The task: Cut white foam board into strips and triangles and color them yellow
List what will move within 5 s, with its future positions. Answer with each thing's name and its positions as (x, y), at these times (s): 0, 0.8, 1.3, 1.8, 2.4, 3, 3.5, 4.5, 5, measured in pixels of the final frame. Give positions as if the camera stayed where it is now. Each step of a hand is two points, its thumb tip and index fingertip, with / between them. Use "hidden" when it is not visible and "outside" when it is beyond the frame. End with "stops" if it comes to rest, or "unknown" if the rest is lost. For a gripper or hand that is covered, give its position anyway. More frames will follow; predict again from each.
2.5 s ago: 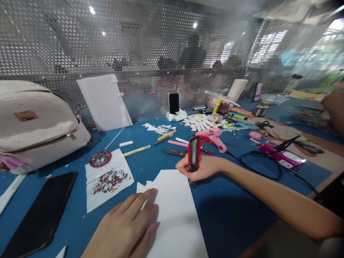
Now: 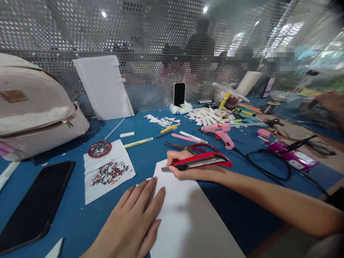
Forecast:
red utility knife: (199, 161) (202, 151) (204, 157) (206, 166) (198, 165) (186, 158) (185, 158) (202, 174) (203, 167)
large white foam board sheet: (185, 219) (187, 217) hidden hidden (171, 216) (174, 216) stops
left hand: (152, 215)/(166, 191) (159, 231)/(176, 215) unknown
right hand: (169, 168)/(171, 169) (171, 158)/(175, 160) (175, 153)/(175, 155) (173, 160)/(174, 158) (166, 164)/(168, 166) (160, 165)/(166, 167) (161, 167)/(167, 169) (174, 173)/(167, 177) (177, 173)/(173, 177)

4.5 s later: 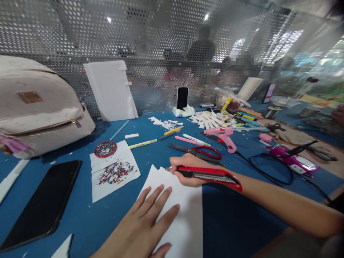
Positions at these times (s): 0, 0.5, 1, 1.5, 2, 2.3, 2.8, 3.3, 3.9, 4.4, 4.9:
red utility knife: (207, 176) (208, 169) (212, 168) (216, 166) (223, 147) (212, 158) (209, 159) (204, 169) (209, 178) (210, 181) (216, 153)
left hand: (165, 238)/(179, 209) (165, 237)/(180, 209) (165, 235)/(179, 208) (167, 235)/(179, 208) (169, 237)/(180, 208) (166, 235)/(180, 208) (166, 234)/(180, 209) (163, 228)/(180, 205) (161, 228)/(179, 204) (161, 227)/(177, 204) (158, 229)/(178, 206)
right hand: (179, 174)/(173, 177) (182, 174)/(178, 178) (185, 174)/(182, 175) (188, 175)/(185, 177) (187, 156)/(190, 158) (180, 166)/(185, 167) (177, 165)/(184, 168) (176, 166)/(180, 168) (178, 172)/(182, 171) (178, 174)/(182, 174) (182, 153)/(184, 154)

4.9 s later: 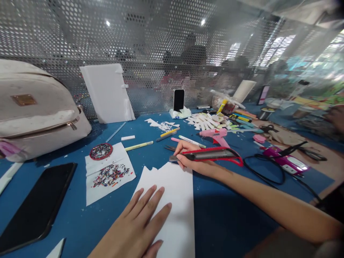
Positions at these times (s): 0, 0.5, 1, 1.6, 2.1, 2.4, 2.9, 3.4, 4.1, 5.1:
red utility knife: (209, 155) (204, 161) (205, 168) (213, 180) (217, 189) (218, 189) (222, 149) (195, 135) (176, 156) (190, 156)
large white foam board sheet: (171, 214) (165, 217) (166, 220) (166, 220) (166, 220) (166, 220) (165, 223) (155, 231) (151, 245) (190, 232)
left hand: (152, 231)/(172, 207) (144, 221)/(170, 204) (155, 232)/(169, 209) (144, 221)/(168, 209) (144, 224)/(168, 210) (144, 225)/(168, 210) (145, 215)/(168, 200) (155, 205)/(155, 180) (157, 213)/(152, 183) (156, 178)/(141, 179)
right hand: (176, 154)/(178, 156) (175, 161)/(178, 162) (173, 177)/(173, 176) (178, 182)/(177, 183) (180, 186)/(180, 187) (181, 188)/(181, 187) (184, 151)/(184, 155) (184, 148)/(197, 158) (180, 158)/(183, 149) (182, 181)/(171, 173)

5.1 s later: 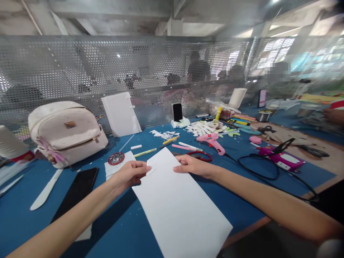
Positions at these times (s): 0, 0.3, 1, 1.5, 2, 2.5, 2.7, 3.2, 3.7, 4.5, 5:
small notched white foam piece: (150, 168) (151, 168) (152, 169) (150, 174) (151, 175) (151, 176) (151, 177) (151, 177) (151, 176) (152, 181) (153, 181)
left hand: (154, 170)/(145, 173) (155, 168)/(149, 174) (157, 172)/(153, 168) (156, 172)/(154, 173) (157, 171)/(154, 176) (157, 171)/(154, 175) (157, 174)/(153, 177) (156, 172)/(154, 177) (156, 173)/(152, 176) (161, 178)/(155, 182) (159, 177)/(157, 182)
right hand: (173, 171)/(168, 169) (174, 171)/(168, 169) (174, 170)/(167, 169) (172, 173)/(165, 171) (173, 174)/(166, 173) (174, 174)/(165, 171) (174, 175)/(166, 172) (175, 175)/(167, 173) (174, 174)/(166, 173) (172, 176)/(164, 178) (172, 175)/(165, 178)

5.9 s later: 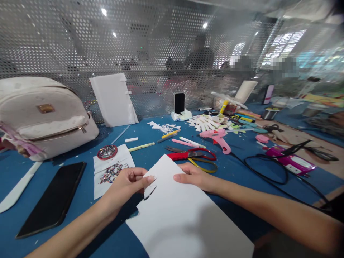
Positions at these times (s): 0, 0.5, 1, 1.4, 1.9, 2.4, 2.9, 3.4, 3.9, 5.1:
large white foam board sheet: (185, 216) (188, 204) (187, 202) (187, 202) (188, 203) (188, 203) (188, 203) (187, 203) (187, 203) (184, 202)
small notched white foam piece: (149, 186) (136, 178) (134, 166) (131, 166) (131, 167) (131, 168) (130, 169) stops
left hand: (159, 178)/(153, 186) (145, 164)/(142, 170) (144, 171)/(144, 160) (139, 166)/(140, 163) (139, 164)/(138, 164) (141, 167)/(139, 169) (142, 163)/(143, 165) stops
right hand: (174, 178)/(167, 182) (179, 160)/(173, 162) (181, 157)/(175, 160) (181, 156)/(175, 160) (180, 157)/(175, 161) (180, 157)/(174, 160) (180, 157)/(175, 160) (180, 156)/(175, 160) (180, 157)/(175, 160) (177, 155)/(171, 148)

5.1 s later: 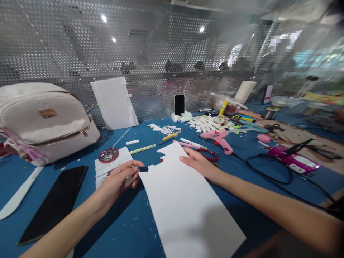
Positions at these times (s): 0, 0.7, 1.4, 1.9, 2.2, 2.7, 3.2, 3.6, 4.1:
small notched white foam piece: (132, 174) (131, 166) (136, 167) (141, 169) (142, 171) (141, 177) (142, 182) stops
left hand: (142, 166)/(144, 167) (139, 163)/(141, 160) (144, 168)/(143, 160) (149, 170)/(146, 162) (152, 175)/(149, 164) (151, 183)/(150, 174) (149, 185)/(151, 180) stops
right hand: (178, 157)/(172, 149) (180, 155)/(177, 140) (181, 156)/(177, 140) (180, 158)/(175, 145) (180, 158)/(173, 146) (179, 160)/(172, 147) (178, 160)/(171, 148) (178, 159)/(171, 148) (179, 159)/(172, 150)

